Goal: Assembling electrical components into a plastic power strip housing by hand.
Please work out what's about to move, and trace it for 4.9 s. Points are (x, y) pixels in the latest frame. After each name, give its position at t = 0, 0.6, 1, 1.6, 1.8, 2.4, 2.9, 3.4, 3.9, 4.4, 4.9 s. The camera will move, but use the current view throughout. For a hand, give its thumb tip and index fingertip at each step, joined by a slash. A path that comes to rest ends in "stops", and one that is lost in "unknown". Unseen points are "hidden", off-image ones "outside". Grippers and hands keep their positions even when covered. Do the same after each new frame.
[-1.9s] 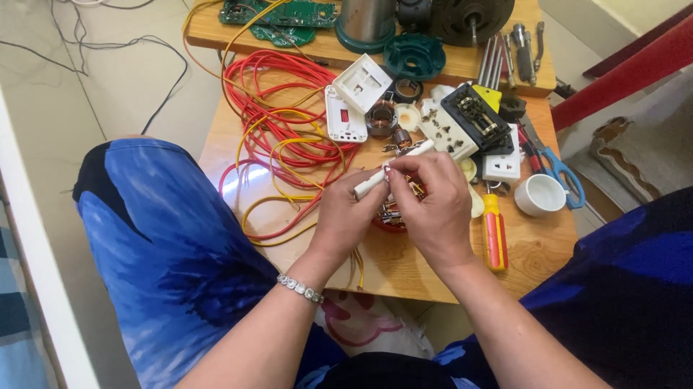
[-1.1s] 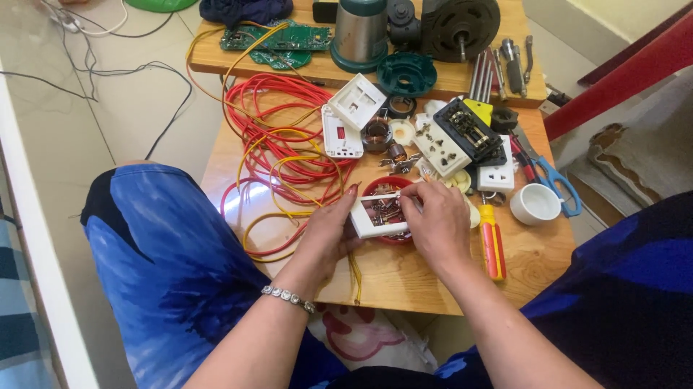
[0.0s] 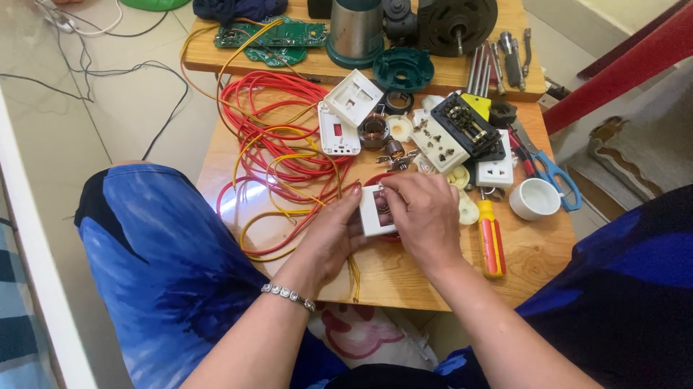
white plastic faceplate frame: (396, 207) (397, 207) (396, 208) (397, 192) (403, 202) (399, 233) (387, 230) (389, 233) (406, 231) (405, 219) (404, 216)
small white cleaning wad: (380, 187) (385, 185) (379, 189) (425, 167) (419, 171) (387, 194) (392, 189) (382, 187) (380, 190) (386, 187) (392, 185)
left hand: (360, 183)/(380, 192) (360, 184)/(378, 194) (362, 186)/(379, 194) (370, 196)/(384, 199) (373, 201)/(385, 201) (378, 206)/(391, 201) (374, 198)/(387, 191) (357, 188)/(384, 197) (372, 192)/(380, 187) (379, 203)/(381, 184) (373, 202)/(368, 179)
right hand: (384, 190)/(380, 183) (391, 188)/(389, 182) (383, 192)/(381, 185) (406, 184)/(402, 179) (407, 184)/(401, 179) (393, 194)/(384, 189) (397, 190)/(390, 183) (388, 189)/(381, 182) (388, 189)/(379, 182) (391, 190)/(387, 182) (396, 189)/(394, 184)

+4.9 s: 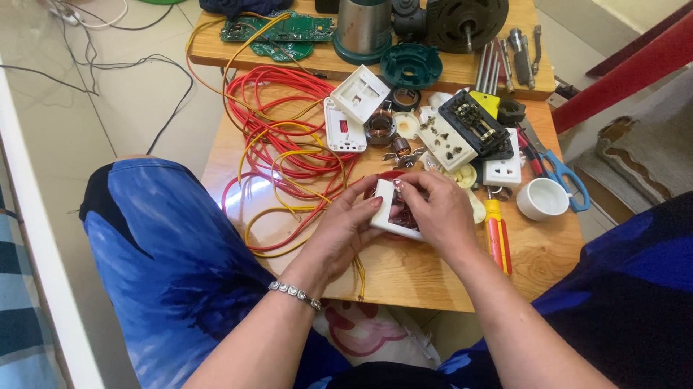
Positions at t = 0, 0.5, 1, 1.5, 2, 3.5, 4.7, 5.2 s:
white plastic faceplate frame: (409, 215) (410, 215) (409, 216) (399, 193) (412, 212) (405, 213) (405, 224) (410, 223)
small white cleaning wad: (397, 184) (404, 184) (398, 184) (422, 170) (424, 175) (406, 183) (369, 204) (420, 189)
left hand: (379, 200)/(373, 177) (378, 201)/(367, 172) (377, 201)/(372, 175) (365, 189)/(358, 162) (387, 213)/(390, 200) (386, 210)/(388, 199) (387, 221)/(372, 183) (385, 214)/(378, 188)
right hand: (401, 187)/(400, 182) (409, 188)/(405, 186) (404, 188)/(400, 183) (428, 172)/(424, 167) (430, 177)/(424, 169) (410, 186)/(409, 181) (377, 204)/(377, 207) (427, 190)/(427, 194)

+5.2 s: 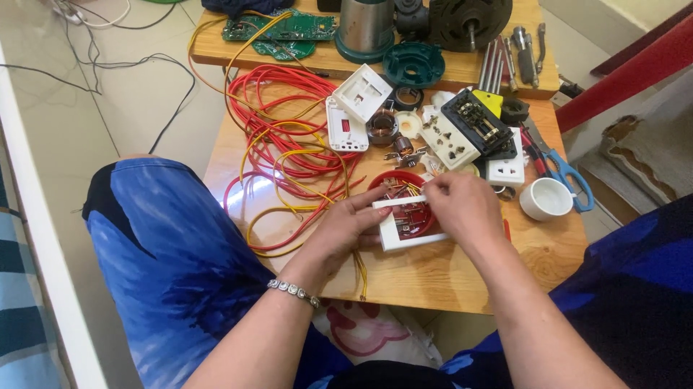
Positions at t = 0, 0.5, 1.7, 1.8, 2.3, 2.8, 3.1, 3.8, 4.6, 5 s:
white plastic faceplate frame: (414, 221) (408, 204) (404, 210) (405, 209) (406, 207) (405, 208) (413, 205) (407, 232) (401, 235) (398, 238)
small white cleaning wad: (423, 188) (387, 192) (397, 177) (393, 186) (400, 184) (403, 182) (429, 169) (392, 185) stops
left hand: (389, 213)/(382, 187) (382, 200)/(380, 184) (366, 182)/(385, 188) (365, 183)/(385, 188) (370, 186)/(384, 189) (382, 198)/(382, 185) (390, 209)/(387, 183) (394, 213)/(402, 194) (389, 211)/(395, 201) (392, 211)/(398, 206)
right hand: (431, 189)/(431, 193) (394, 195)/(386, 185) (402, 187)/(397, 173) (400, 191)/(393, 183) (411, 191)/(404, 182) (411, 187)/(408, 179) (437, 177)/(435, 170) (400, 189)/(396, 182) (395, 191)/(383, 184) (399, 195)/(388, 188)

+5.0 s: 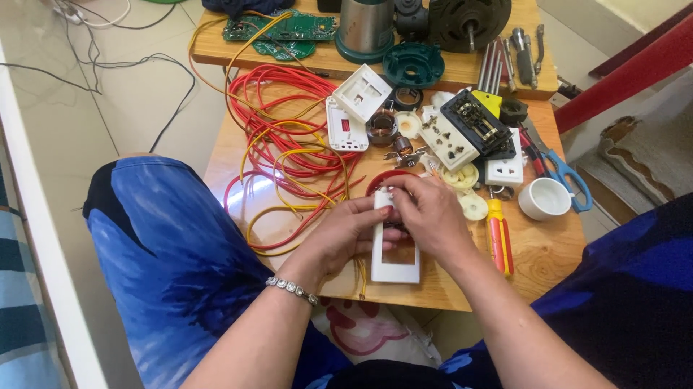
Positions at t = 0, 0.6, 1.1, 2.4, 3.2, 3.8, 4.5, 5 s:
white plastic faceplate frame: (395, 238) (394, 238) (393, 233) (385, 211) (387, 219) (389, 216) (385, 209) (393, 222)
small white cleaning wad: (387, 190) (385, 193) (398, 188) (397, 180) (405, 177) (402, 182) (400, 181) (408, 176)
left hand: (389, 211)/(395, 206) (387, 212)/(392, 207) (387, 205)/(391, 200) (366, 186)/(370, 181) (373, 193)/(377, 186) (373, 191)/(376, 185) (364, 184)/(368, 177) (379, 194)/(385, 187)
right hand: (396, 195)/(385, 188) (394, 198)/(383, 189) (405, 192)/(394, 184) (403, 188)/(399, 176) (413, 180)/(404, 172) (408, 186)/(404, 177) (405, 186)/(403, 180) (412, 179)/(413, 172)

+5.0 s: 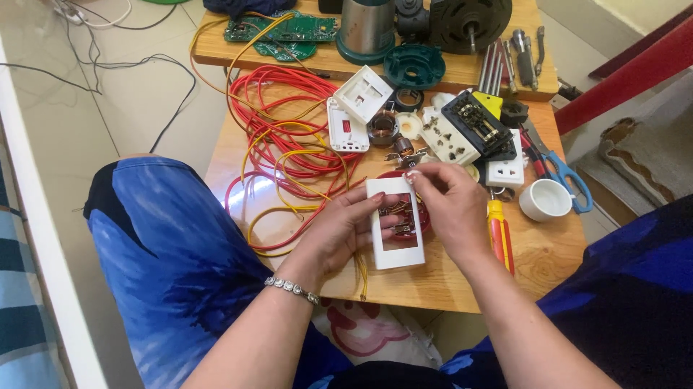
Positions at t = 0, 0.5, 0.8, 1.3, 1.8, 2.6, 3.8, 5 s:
white plastic faceplate frame: (395, 223) (394, 225) (397, 227) (399, 228) (397, 232) (386, 207) (383, 199) (366, 187)
small white cleaning wad: (410, 176) (388, 186) (399, 184) (397, 183) (378, 198) (363, 202) (364, 203) (356, 214)
left hand: (382, 194)/(387, 187) (381, 193)/(391, 189) (382, 193)/(394, 193) (374, 185)/(397, 194) (354, 176)/(397, 199) (340, 169)/(378, 180) (344, 170)/(361, 174) (327, 161)/(346, 156)
right hand: (414, 179)/(415, 172) (393, 188)/(389, 180) (403, 185)/(401, 178) (402, 187)/(401, 181) (383, 200)/(381, 193) (371, 203)/(374, 195) (369, 206)/(366, 199) (359, 220)/(357, 210)

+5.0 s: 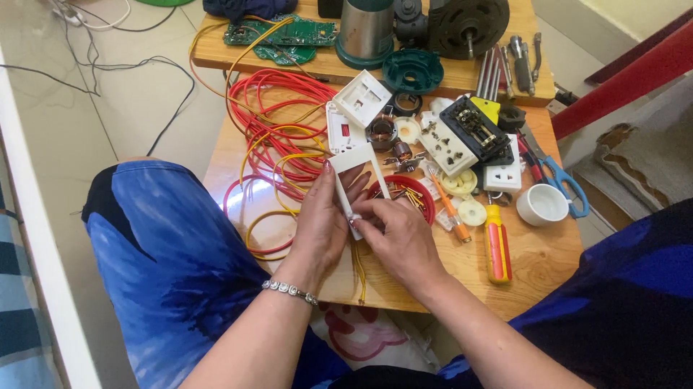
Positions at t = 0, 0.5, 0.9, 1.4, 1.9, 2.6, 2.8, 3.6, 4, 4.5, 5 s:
white plastic faceplate frame: (363, 191) (368, 186) (387, 166) (372, 162) (382, 167) (384, 172) (389, 176) (381, 168) (365, 157) stops
small white cleaning wad: (353, 218) (355, 220) (370, 196) (382, 183) (387, 188) (379, 189) (384, 190) (385, 189) (364, 198) (370, 189) (377, 186)
left hand: (323, 166)/(343, 161) (330, 162)/(351, 156) (360, 176)/(377, 170) (359, 170)/(375, 170) (373, 176)/(388, 176) (377, 186)/(383, 184) (377, 189)/(383, 181) (374, 180)/(380, 167) (359, 179)/(365, 161) stops
right hand: (356, 224)/(354, 215) (360, 227)/(361, 216) (371, 202)/(373, 194) (391, 189)/(389, 182) (394, 189)/(391, 186) (380, 201)/(376, 195) (389, 197)/(388, 191) (392, 193)/(385, 186) (367, 206)/(367, 197) (372, 203)/(372, 194) (380, 201)/(378, 193)

